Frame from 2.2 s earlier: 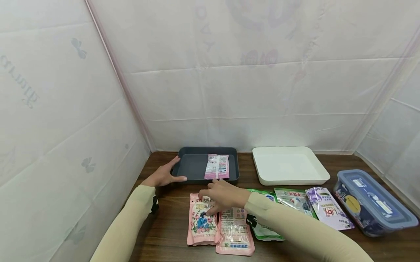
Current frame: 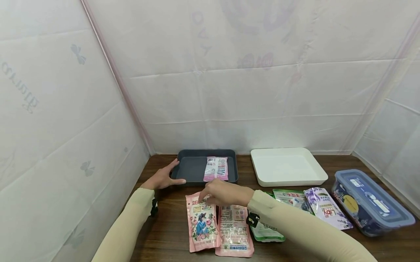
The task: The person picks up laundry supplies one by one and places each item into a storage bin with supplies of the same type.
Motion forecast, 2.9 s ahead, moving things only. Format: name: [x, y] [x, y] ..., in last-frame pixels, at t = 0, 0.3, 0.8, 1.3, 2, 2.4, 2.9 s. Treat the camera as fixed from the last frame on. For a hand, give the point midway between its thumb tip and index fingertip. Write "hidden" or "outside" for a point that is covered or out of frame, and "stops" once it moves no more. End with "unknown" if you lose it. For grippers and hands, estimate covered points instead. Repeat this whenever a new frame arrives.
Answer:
pink detergent pouch with floral picture: [203, 223] [202, 223] [200, 224] [199, 225] [197, 221] [198, 212] [200, 198]
right hand: [196, 205] [195, 203] [195, 203] [192, 204] [190, 203] [191, 198] [195, 185]

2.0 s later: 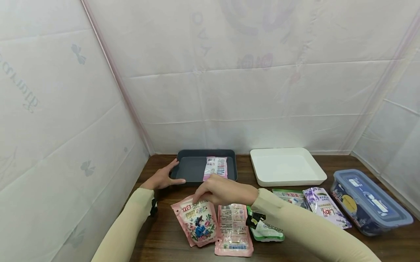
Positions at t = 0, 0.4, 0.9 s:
pink detergent pouch with floral picture: [197, 221] [198, 211] [200, 198]
right hand: [189, 203] [191, 198] [195, 185]

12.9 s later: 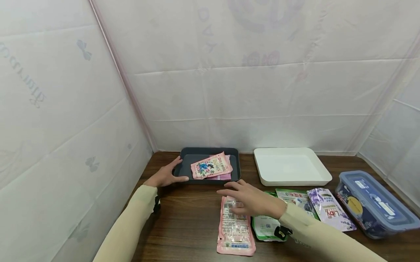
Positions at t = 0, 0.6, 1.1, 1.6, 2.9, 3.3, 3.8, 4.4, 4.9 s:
right hand: [218, 202] [222, 211] [223, 214] [223, 215] [223, 216] [223, 216] [223, 215] [223, 211] [224, 206]

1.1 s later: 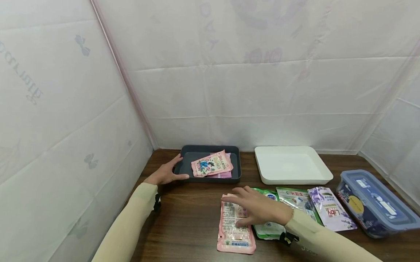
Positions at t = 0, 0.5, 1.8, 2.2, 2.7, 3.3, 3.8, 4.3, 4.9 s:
right hand: [223, 212] [223, 214] [223, 214] [223, 214] [223, 213] [223, 209] [224, 205] stops

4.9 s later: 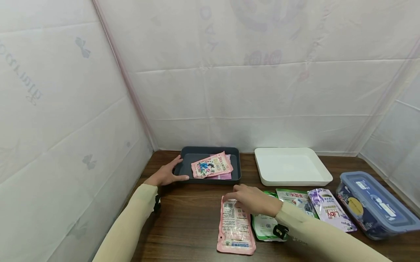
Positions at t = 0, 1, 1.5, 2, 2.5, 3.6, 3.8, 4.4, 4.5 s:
pink detergent pouch with barcode and text label: [236, 225] [235, 224] [235, 224] [235, 223] [235, 222] [234, 220] [234, 219] [232, 216] [232, 215]
right hand: [224, 205] [224, 206] [224, 202] [224, 199] [223, 198] [222, 196] [222, 196] [220, 194] [220, 193]

